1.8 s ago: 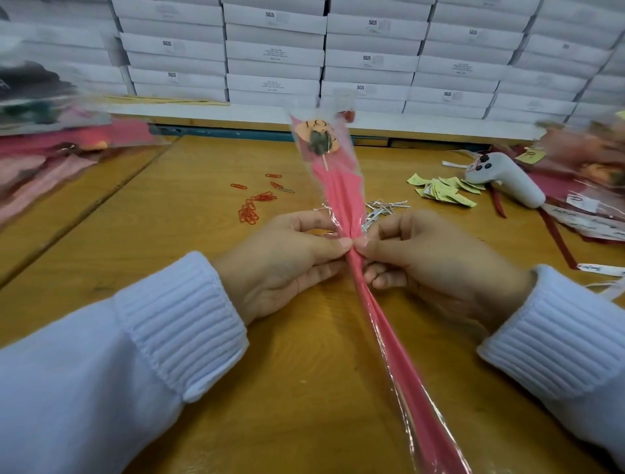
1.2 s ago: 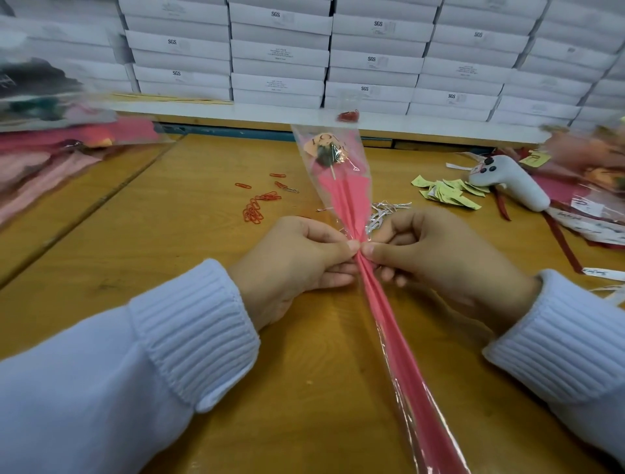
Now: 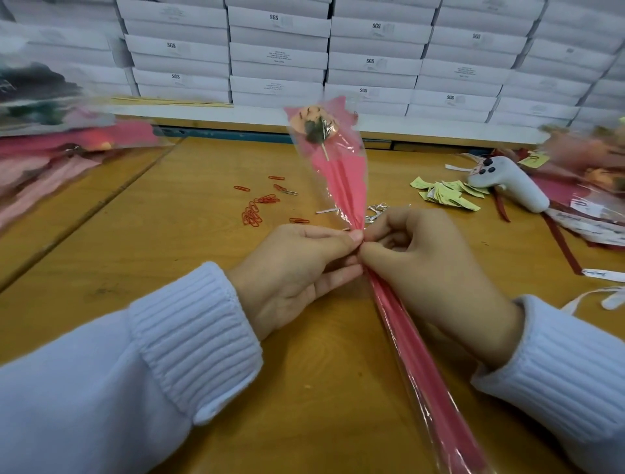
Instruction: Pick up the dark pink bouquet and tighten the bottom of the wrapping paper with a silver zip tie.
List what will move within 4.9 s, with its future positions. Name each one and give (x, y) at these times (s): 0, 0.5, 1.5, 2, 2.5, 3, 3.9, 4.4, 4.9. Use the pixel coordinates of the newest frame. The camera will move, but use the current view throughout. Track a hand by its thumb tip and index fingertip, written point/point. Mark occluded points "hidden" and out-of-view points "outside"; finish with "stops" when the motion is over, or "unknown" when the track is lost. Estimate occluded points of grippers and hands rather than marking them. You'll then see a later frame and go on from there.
dark pink wrapped flower bouquet: (369, 268) (354, 266) (348, 260) (324, 265) (327, 265) (339, 262) (331, 257) stops
silver twist tie: hidden hidden hidden hidden hidden (386, 221) (364, 220) (332, 225) (344, 227)
left hand: (366, 237)/(370, 244) (352, 238)/(361, 252) (349, 231)/(359, 238) (322, 240)/(344, 235) (335, 236)/(348, 237) (340, 236)/(350, 235) (337, 226)/(339, 222) (346, 233)/(351, 231) (344, 215)/(360, 228)
right hand: (355, 247)/(354, 250) (343, 248)/(368, 223) (367, 230)/(376, 236) (397, 225)/(395, 222) (372, 235)/(365, 230) (381, 217)/(385, 221) (368, 209)/(373, 217) (346, 222)/(352, 223) (351, 223)/(354, 222)

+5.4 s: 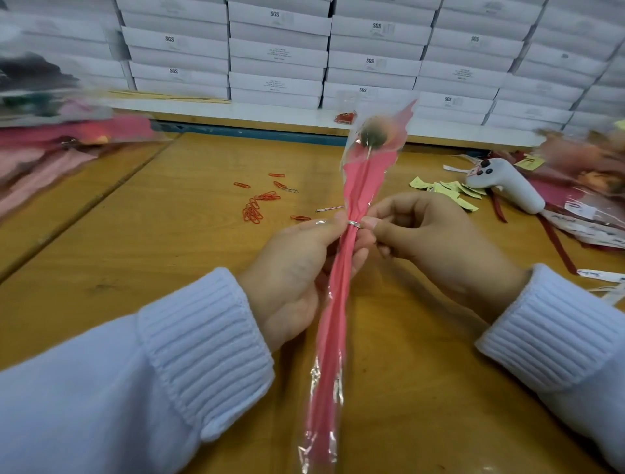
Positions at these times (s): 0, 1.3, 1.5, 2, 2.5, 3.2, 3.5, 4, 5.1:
dark pink wrapped flower bouquet: (345, 254) (356, 245) (360, 245) (375, 242) (366, 242) (377, 242) (379, 242) (380, 242) (395, 237)
silver twist tie: (353, 224) (359, 214) (358, 215) (364, 206) (362, 211) (367, 212) (367, 213) (367, 211) (376, 205)
left hand: (353, 215)/(370, 228) (356, 212)/(373, 216) (354, 216)/(368, 219) (357, 205)/(373, 207) (358, 209)/(374, 214) (364, 212)/(380, 221) (364, 213)/(370, 223) (362, 209)/(381, 226) (359, 211)/(360, 203)
right hand: (359, 224)/(355, 229) (366, 221)/(364, 211) (351, 223)/(353, 228) (367, 228)/(340, 197) (364, 220)/(340, 199) (366, 219)/(349, 201) (367, 219)/(352, 202) (368, 217)/(351, 199) (380, 208)/(366, 186)

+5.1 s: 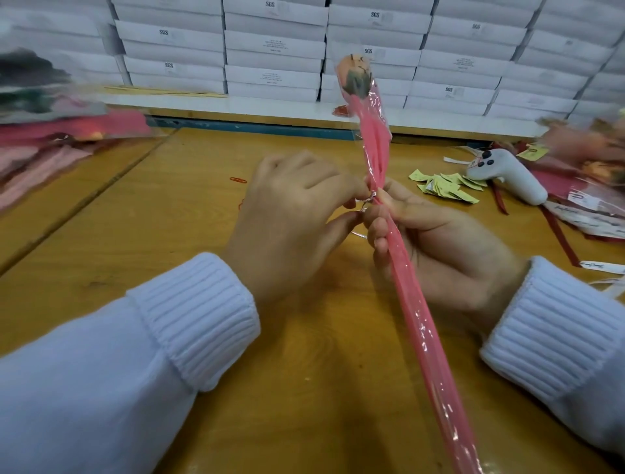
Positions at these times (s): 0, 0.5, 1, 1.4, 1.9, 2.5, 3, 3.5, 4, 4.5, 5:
dark pink wrapped flower bouquet: (392, 231) (399, 229) (384, 233) (394, 224) (389, 229) (367, 238) (378, 242) (386, 241) (379, 252) (373, 259) (371, 259)
silver twist tie: (372, 197) (376, 196) (365, 205) (378, 193) (375, 196) (365, 208) (372, 212) (376, 210) (375, 223) (369, 235) (367, 228)
left hand: (355, 205)/(356, 196) (360, 192)/(363, 204) (373, 218)/(364, 225) (356, 204)/(353, 185) (365, 190)/(372, 197) (366, 217)/(377, 214) (364, 213)/(377, 224) (370, 215)/(396, 224) (375, 230)/(397, 242) (377, 252)/(393, 266) (383, 246)/(391, 266)
right hand: (376, 200)/(361, 178) (370, 205)/(345, 176) (366, 206)/(347, 188) (384, 196)/(365, 172) (373, 200)/(354, 179) (367, 220)/(346, 199) (374, 223)/(354, 213) (378, 217)/(363, 213) (371, 230)/(358, 220) (366, 239)/(363, 235) (370, 221)/(365, 225)

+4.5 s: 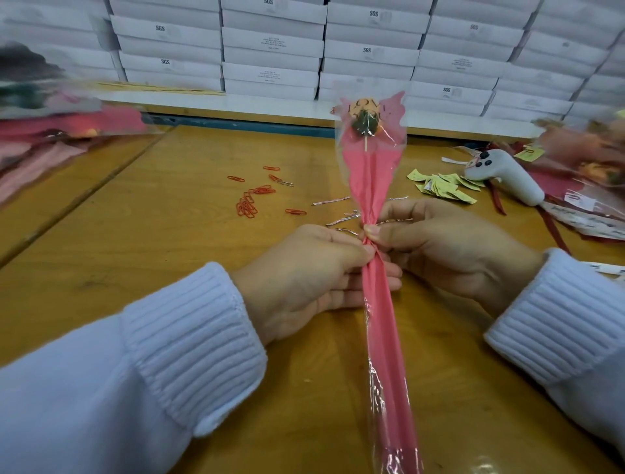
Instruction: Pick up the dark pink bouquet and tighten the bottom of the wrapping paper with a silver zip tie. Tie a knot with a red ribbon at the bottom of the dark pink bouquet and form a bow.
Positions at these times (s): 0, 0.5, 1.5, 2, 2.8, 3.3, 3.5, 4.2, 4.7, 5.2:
dark pink wrapped flower bouquet: (373, 259) (370, 259) (373, 273) (375, 275) (374, 273) (376, 273) (376, 272) (386, 281) (362, 282) (362, 282)
silver twist tie: (369, 235) (366, 227) (371, 253) (372, 254) (372, 253) (372, 253) (373, 252) (380, 261) (360, 265) (360, 265)
red ribbon: (496, 198) (496, 198) (496, 198) (502, 196) (480, 238) (437, 271) (440, 256) (413, 258) (382, 257) (391, 256)
left hand: (377, 252)/(393, 266) (382, 246)/(391, 266) (386, 257)/(356, 221) (390, 259)/(357, 219) (388, 258)/(359, 218) (388, 255)/(357, 217) (389, 251)/(357, 214) (401, 269)/(373, 215) (338, 248)/(343, 225) (334, 228)/(365, 236)
right hand: (366, 239)/(363, 235) (370, 220)/(365, 225) (510, 215)/(517, 225) (501, 209)/(508, 216) (464, 243)/(468, 251) (453, 239)/(431, 226) (444, 237)/(449, 240) (385, 247)/(391, 268) (383, 260)/(399, 280) (438, 174)/(401, 206)

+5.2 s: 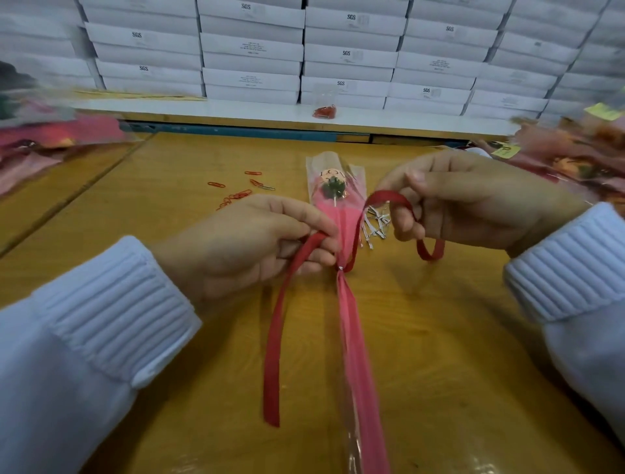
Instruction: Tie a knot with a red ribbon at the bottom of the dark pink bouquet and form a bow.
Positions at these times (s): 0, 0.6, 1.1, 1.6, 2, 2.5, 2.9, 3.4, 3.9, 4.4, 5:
dark pink wrapped flower bouquet: (343, 285) (332, 287) (285, 286) (285, 284) (292, 286) (296, 288) (311, 286) (314, 281) (318, 275) (318, 276) (326, 290)
red ribbon: (352, 259) (334, 241) (305, 232) (327, 237) (347, 231) (360, 241) (364, 247) (363, 245) (353, 249) (342, 245) (335, 250)
left hand: (312, 231)/(341, 238) (346, 211)/(357, 223) (325, 198)/(336, 213) (328, 213)/(334, 228) (336, 234)/(338, 232) (344, 243)/(347, 232) (345, 256)/(350, 243) (344, 249)/(348, 229) (342, 239)/(342, 231) (348, 234)/(352, 240) (347, 263)/(350, 244)
right hand: (405, 175)/(372, 208) (366, 211)/(351, 217) (401, 226)/(409, 237) (330, 240)/(335, 223) (398, 202)/(389, 201) (425, 222)/(426, 221) (441, 230)/(445, 227) (452, 185)/(448, 190) (338, 235)/(330, 233) (330, 239)/(326, 239) (340, 235)/(344, 246)

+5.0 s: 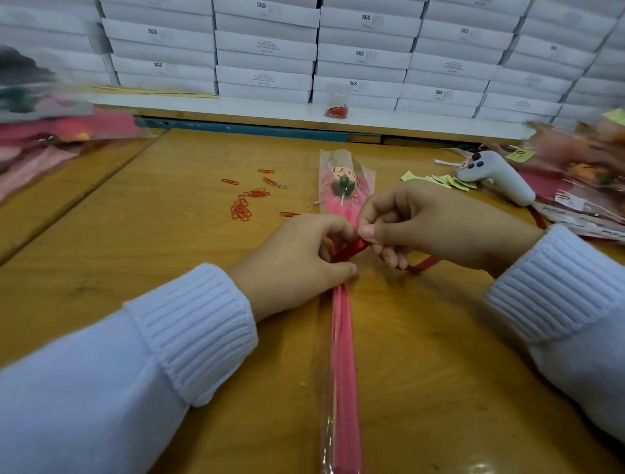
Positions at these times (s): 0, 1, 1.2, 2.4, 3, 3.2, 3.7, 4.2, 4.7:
dark pink wrapped flower bouquet: (340, 289) (361, 294) (359, 294) (362, 294) (366, 291) (357, 287) (353, 280) (348, 273) (345, 271)
red ribbon: (352, 249) (365, 257) (364, 258) (359, 257) (354, 251) (351, 245) (347, 237) (344, 231) (338, 226)
left hand: (363, 263)/(366, 244) (371, 266)/(363, 262) (369, 262)/(371, 268) (373, 266)/(362, 267) (366, 263)/(348, 257) (367, 258)/(356, 243) (364, 247)/(360, 240) (349, 241)/(360, 239) (346, 225)/(348, 226)
right hand: (356, 235)/(361, 246) (359, 245)/(362, 251) (359, 245)/(363, 251) (360, 255)/(366, 256) (361, 256)/(364, 259) (359, 257)/(352, 255) (355, 273)/(346, 258) (352, 264)/(341, 243) (344, 262)/(334, 218)

